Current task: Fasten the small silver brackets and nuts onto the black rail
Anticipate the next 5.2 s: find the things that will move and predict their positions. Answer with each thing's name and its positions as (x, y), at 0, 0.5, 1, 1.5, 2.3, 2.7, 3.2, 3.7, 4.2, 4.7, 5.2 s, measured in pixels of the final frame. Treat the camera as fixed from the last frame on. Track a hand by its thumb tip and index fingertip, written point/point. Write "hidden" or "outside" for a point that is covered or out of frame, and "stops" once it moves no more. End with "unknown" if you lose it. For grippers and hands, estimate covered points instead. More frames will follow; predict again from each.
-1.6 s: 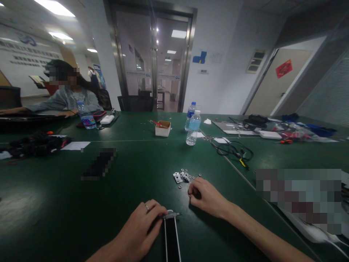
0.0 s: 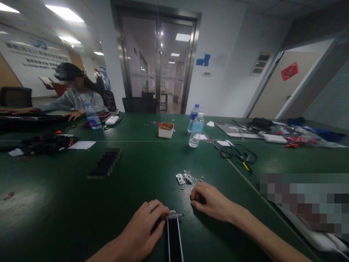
small silver washer: (192, 199) (192, 204) (183, 214) (182, 216) (180, 216) hidden hidden hidden hidden hidden hidden
small silver washer: (201, 180) (201, 180) (201, 180) (201, 180) (201, 180) (201, 180) (199, 185) (187, 212) (184, 215) (184, 215) (181, 216)
right hand: (194, 202)/(193, 201) (196, 205)/(195, 206) (186, 216)/(184, 216) (186, 221)/(185, 217) (180, 229)/(178, 217) (199, 180)/(196, 178) (201, 186)/(200, 187) (189, 213)/(190, 214) (186, 217)/(184, 219) (187, 217)/(184, 217) (185, 215)/(182, 210)

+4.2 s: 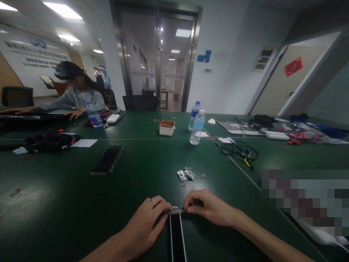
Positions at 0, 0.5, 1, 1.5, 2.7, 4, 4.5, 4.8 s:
small silver nut: hidden hidden hidden hidden (193, 175) (185, 212) stops
right hand: (188, 212)/(185, 214) (188, 212)/(186, 212) (187, 210)/(184, 206) (191, 179)/(191, 179) (195, 172)/(194, 175) (192, 216)/(187, 216) (192, 219)/(188, 216) (192, 219)/(187, 215)

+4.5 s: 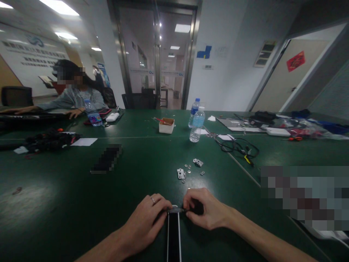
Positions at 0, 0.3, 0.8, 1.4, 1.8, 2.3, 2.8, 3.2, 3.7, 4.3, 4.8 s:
black rail with silver edges: (174, 234) (174, 235) (174, 235) (175, 229) (175, 226) (176, 228) (177, 229) (181, 235) outside outside (189, 260)
small silver washer: hidden hidden hidden hidden hidden hidden hidden hidden hidden (193, 178) (189, 187)
right hand: (191, 216)/(187, 212) (191, 216)/(186, 211) (189, 216)/(186, 212) (186, 215)/(184, 212) (188, 216)/(184, 211) (186, 215)/(184, 212) (186, 215)/(184, 212) (193, 193)/(189, 187) (193, 179)/(187, 172) (193, 180)/(194, 181) (190, 190)/(189, 190)

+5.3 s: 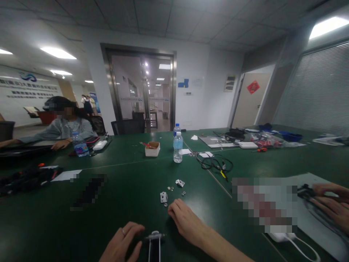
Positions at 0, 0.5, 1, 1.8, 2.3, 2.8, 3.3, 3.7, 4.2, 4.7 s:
black rail with silver edges: (154, 249) (154, 249) (154, 249) (153, 259) (150, 259) outside outside stops
small silver washer: (169, 210) (165, 225) (159, 231) (147, 238) (150, 236) hidden hidden hidden hidden hidden
left hand: (137, 244)/(145, 233) (143, 234)/(149, 225) (155, 236)/(160, 234) (144, 240)/(148, 241) (148, 236)/(151, 233) (154, 245)/(157, 238) (146, 237)/(152, 232) (144, 244)/(150, 242) stops
right hand: (172, 212)/(169, 217) (169, 227)/(164, 228) (163, 233)/(160, 238) (171, 237)/(170, 241) (167, 236)/(163, 229) (157, 246)/(157, 242) (172, 236)/(168, 234) (171, 242)/(168, 238) (170, 241)/(165, 238) (168, 242)/(165, 238)

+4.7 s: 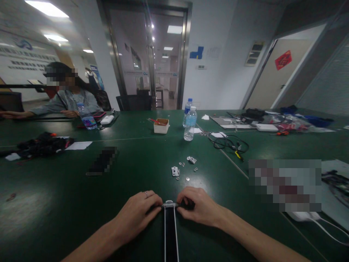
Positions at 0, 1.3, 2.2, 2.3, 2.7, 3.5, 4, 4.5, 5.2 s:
small silver nut: (195, 171) (195, 171) (195, 171) (195, 171) (195, 171) (191, 177) (193, 184) (168, 210) (163, 205)
left hand: (158, 208)/(163, 209) (157, 208)/(163, 209) (158, 209)/(163, 210) (158, 209)/(163, 210) (160, 208)/(163, 210) (163, 206)/(166, 206) (159, 205)/(162, 196) (165, 209)/(168, 212) (161, 207)/(166, 205)
right hand: (180, 210)/(177, 206) (178, 209)/(176, 206) (181, 208)/(179, 205) (181, 207)/(178, 206) (185, 206)/(181, 200) (193, 176)/(190, 178) (193, 184)/(195, 184) (172, 211)/(172, 214) (181, 191)/(181, 190)

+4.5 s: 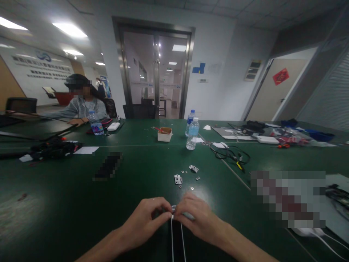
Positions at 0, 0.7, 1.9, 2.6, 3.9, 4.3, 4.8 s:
small silver nut: (173, 214) (168, 210) (167, 210) (169, 210) hidden hidden hidden
small silver nut: (192, 188) hidden (189, 201) (184, 206) (175, 213) (166, 210) (166, 209)
left hand: (170, 214)/(172, 217) (165, 212)/(170, 211) (166, 212)/(169, 211) (168, 211)/(170, 212) (171, 216)/(175, 215) (162, 214)/(166, 214) (162, 214)/(167, 214)
right hand: (176, 217)/(176, 219) (185, 197)/(184, 197) (194, 203)/(191, 203) (190, 212)/(185, 212) (179, 216)/(175, 217) (186, 204)/(186, 208) (188, 210)/(186, 214)

